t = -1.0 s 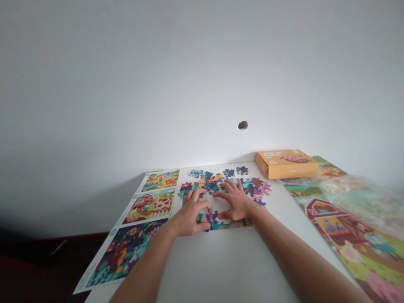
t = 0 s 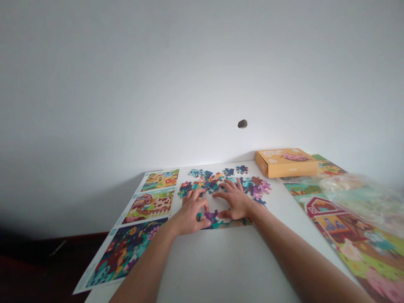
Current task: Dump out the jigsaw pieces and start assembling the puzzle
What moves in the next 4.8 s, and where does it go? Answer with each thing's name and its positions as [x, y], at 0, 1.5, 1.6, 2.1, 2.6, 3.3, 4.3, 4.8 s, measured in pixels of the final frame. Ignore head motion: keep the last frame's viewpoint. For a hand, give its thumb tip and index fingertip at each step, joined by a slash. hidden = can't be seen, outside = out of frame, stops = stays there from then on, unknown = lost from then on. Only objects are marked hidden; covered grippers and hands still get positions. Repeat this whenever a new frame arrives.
left hand: [208, 224]/[207, 213] [210, 225]/[207, 215] [210, 224]/[207, 215] [212, 229]/[212, 206] [213, 230]/[209, 214] [211, 218]/[209, 214] [212, 219]/[208, 211] [199, 198]/[199, 192]

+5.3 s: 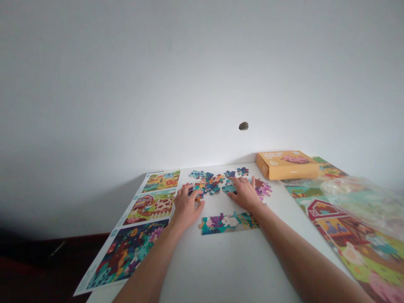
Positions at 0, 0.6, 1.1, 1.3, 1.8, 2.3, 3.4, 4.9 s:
light blue jigsaw piece: hidden [214, 202] [214, 198] [214, 198] [213, 203] [204, 216] [201, 230] [201, 230]
left hand: [201, 200]/[202, 193] [210, 203]/[213, 193] [208, 199]/[211, 195] [208, 198]/[210, 195] [208, 200]/[210, 194] [203, 209]/[205, 207] [208, 229]/[208, 222] [208, 226]/[204, 222]
right hand: [229, 192]/[230, 178] [220, 201]/[212, 193] [220, 198]/[215, 185] [220, 198]/[215, 188] [218, 202]/[213, 195] [223, 224]/[211, 196] stops

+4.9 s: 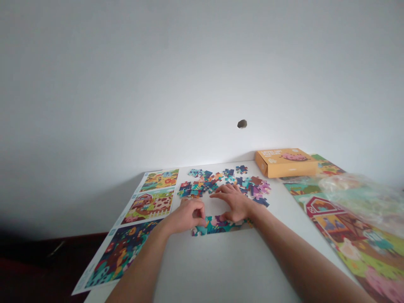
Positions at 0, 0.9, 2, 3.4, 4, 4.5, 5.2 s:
light blue jigsaw piece: [199, 228] [200, 227] [201, 226] [201, 216] hidden hidden hidden
left hand: [206, 224]/[203, 220] [201, 222]/[207, 216] [206, 219]/[201, 215] [206, 223]/[206, 218] [196, 191]/[197, 193] [187, 196]/[185, 189] [190, 197]/[191, 186]
right hand: [222, 222]/[210, 196] [222, 221]/[209, 197] [212, 226]/[213, 210] [212, 226]/[214, 213] [222, 187]/[224, 191] [231, 185]/[233, 181] [226, 188]/[226, 185]

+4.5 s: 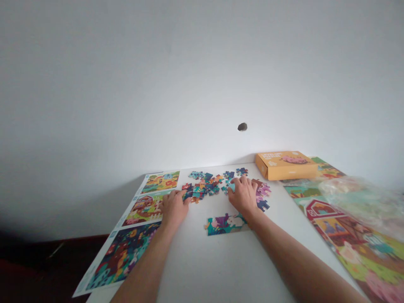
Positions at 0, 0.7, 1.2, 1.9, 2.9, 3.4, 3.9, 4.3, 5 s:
teal jigsaw piece with orange leaves: hidden hidden hidden hidden [214, 206] [213, 209] [213, 206] [206, 202] [209, 206]
left hand: [188, 198]/[186, 191] [191, 199]/[192, 188] [202, 203]/[205, 190] [201, 203]/[207, 192] [201, 201]/[204, 196] [204, 212]/[210, 204] [208, 211]/[209, 201] [199, 199]/[202, 192] [203, 203]/[203, 190]
right hand: [231, 187]/[233, 183] [227, 190]/[227, 187] [218, 202]/[215, 186] [214, 203]/[215, 189] [224, 191]/[223, 193] [220, 198]/[214, 194] [219, 201]/[215, 193] [223, 196]/[222, 191] [214, 202]/[212, 194]

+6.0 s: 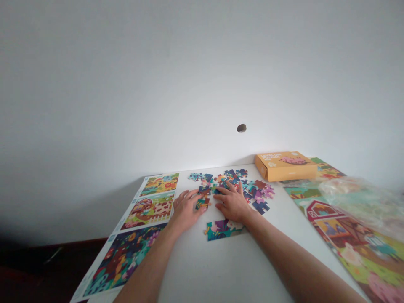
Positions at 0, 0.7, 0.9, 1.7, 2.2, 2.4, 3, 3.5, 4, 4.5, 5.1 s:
teal jigsaw piece with orange leaves: [203, 204] [199, 202] [197, 203] [195, 200] [206, 201] [207, 203] [207, 201] [210, 200] stops
left hand: [203, 207]/[204, 196] [202, 205]/[204, 194] [202, 205]/[202, 195] [200, 200]/[199, 196] [203, 197]/[202, 197] [205, 198]/[205, 196] [209, 206]/[207, 193] stops
right hand: [217, 205]/[213, 198] [219, 200]/[218, 187] [227, 192]/[227, 184] [231, 192]/[228, 186] [211, 213]/[207, 192] [211, 204]/[209, 196] [212, 200]/[210, 194] [216, 199]/[211, 191] stops

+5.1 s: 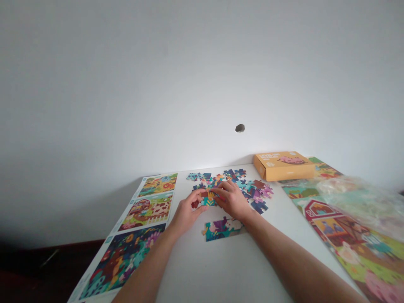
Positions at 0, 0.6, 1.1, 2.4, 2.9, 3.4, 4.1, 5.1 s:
teal jigsaw piece with orange leaves: [209, 199] [209, 199] [209, 199] [202, 232] [201, 234] stops
left hand: [207, 206]/[206, 192] [207, 206]/[206, 192] [207, 206]/[205, 192] [205, 220]/[203, 221] [207, 227]/[206, 224] [205, 228]/[205, 225] [204, 229]/[205, 225] [210, 237]/[206, 223]
right hand: [215, 198]/[209, 190] [215, 197]/[210, 190] [214, 198]/[210, 190] [214, 212]/[209, 205] [214, 216]/[208, 208] [213, 223]/[207, 212] stops

